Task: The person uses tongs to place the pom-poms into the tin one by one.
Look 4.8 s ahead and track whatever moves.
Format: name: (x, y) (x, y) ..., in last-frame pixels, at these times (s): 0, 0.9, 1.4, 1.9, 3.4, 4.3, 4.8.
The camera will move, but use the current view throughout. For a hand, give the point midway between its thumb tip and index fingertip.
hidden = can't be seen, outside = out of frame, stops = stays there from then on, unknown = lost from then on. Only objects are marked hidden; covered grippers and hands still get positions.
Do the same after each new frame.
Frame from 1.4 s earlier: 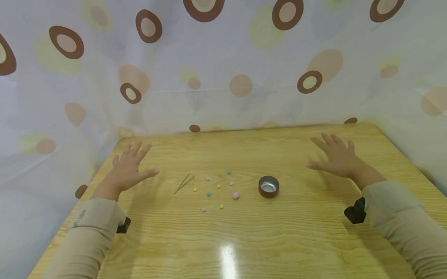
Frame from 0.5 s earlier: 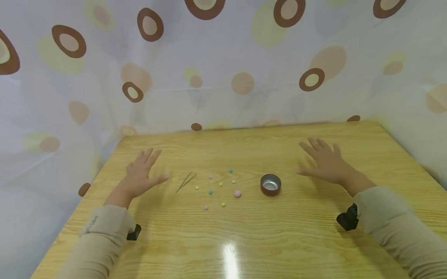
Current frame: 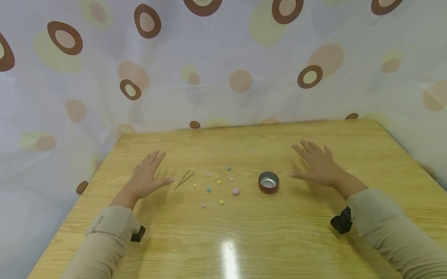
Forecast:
left hand: (177, 164) (184, 169) (188, 172) (191, 173) stops
right hand: (293, 158) (283, 167) unknown

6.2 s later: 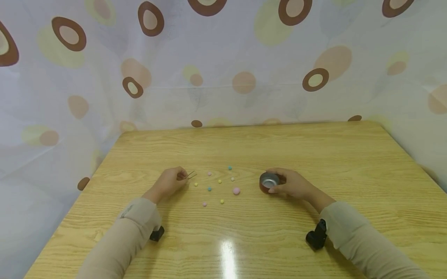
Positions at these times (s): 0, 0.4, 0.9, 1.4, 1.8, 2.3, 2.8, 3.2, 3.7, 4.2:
thin metal tongs: (186, 177) (185, 179) (184, 182) (183, 185) (184, 186) (185, 187) (185, 187) (185, 187) (187, 186) (189, 185)
left hand: (194, 178) (193, 178) (192, 181) (191, 184) (192, 185) (194, 186) (193, 186) (193, 186) (195, 186) (197, 183)

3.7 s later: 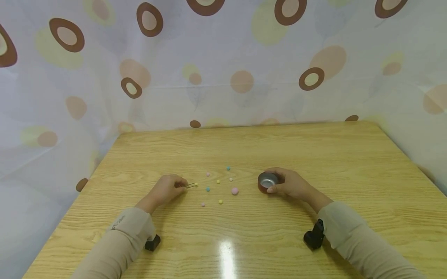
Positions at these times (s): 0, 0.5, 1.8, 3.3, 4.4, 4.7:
thin metal tongs: (186, 186) (188, 185) (210, 181) (244, 179) (257, 181) (257, 180)
small yellow pom-pom: (196, 184) (198, 182) (220, 179) (254, 177) (266, 180) (267, 179)
left hand: (194, 185) (196, 183) (216, 181) (249, 178) (261, 179) (261, 178)

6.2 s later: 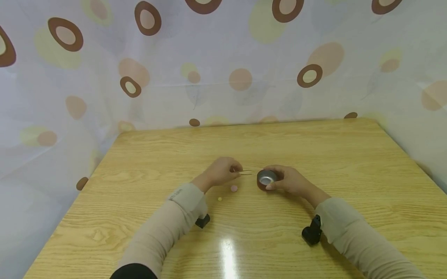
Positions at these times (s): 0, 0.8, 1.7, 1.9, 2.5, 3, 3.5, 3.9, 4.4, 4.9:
thin metal tongs: (240, 173) (222, 172) (206, 172) (203, 173) (199, 174) (198, 174) (198, 174) (199, 175) (199, 174) (205, 174)
left hand: (245, 171) (228, 172) (213, 172) (210, 172) (206, 173) (205, 174) (206, 174) (206, 175) (206, 174) (213, 173)

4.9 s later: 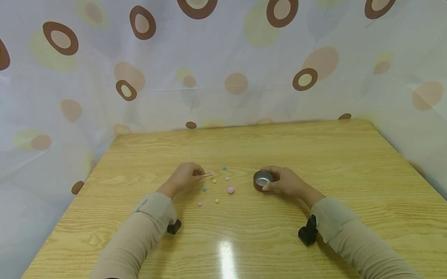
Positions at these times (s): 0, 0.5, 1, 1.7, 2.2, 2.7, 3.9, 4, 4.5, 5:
thin metal tongs: (202, 176) (213, 173) (223, 173) (237, 174) (246, 176) (250, 178) (238, 173) (236, 171) (226, 167) (217, 167)
small pink pom-pom: (211, 174) (223, 172) (233, 171) (247, 172) (256, 174) (260, 177) (262, 182) stops
left hand: (210, 175) (219, 173) (230, 172) (243, 173) (251, 174) (254, 176) (243, 172) (241, 171) (232, 168) (224, 168)

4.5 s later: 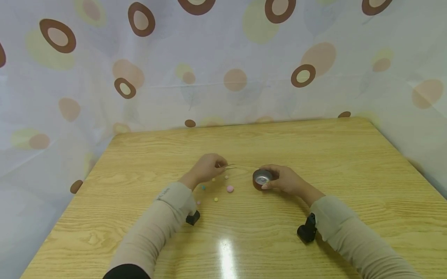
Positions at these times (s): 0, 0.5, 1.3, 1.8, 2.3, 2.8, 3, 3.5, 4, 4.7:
thin metal tongs: (226, 167) (217, 166) (215, 167) (215, 167) (216, 167) (216, 167) (217, 167) (218, 167) (218, 167) (226, 168)
small blue pom-pom: (224, 167) (224, 167) (224, 167) (224, 167) (224, 167) (224, 167) (225, 167) (225, 167) (226, 167) (235, 167)
left hand: (231, 167) (223, 167) (221, 167) (221, 167) (222, 168) (222, 168) (222, 168) (223, 168) (224, 168) (232, 169)

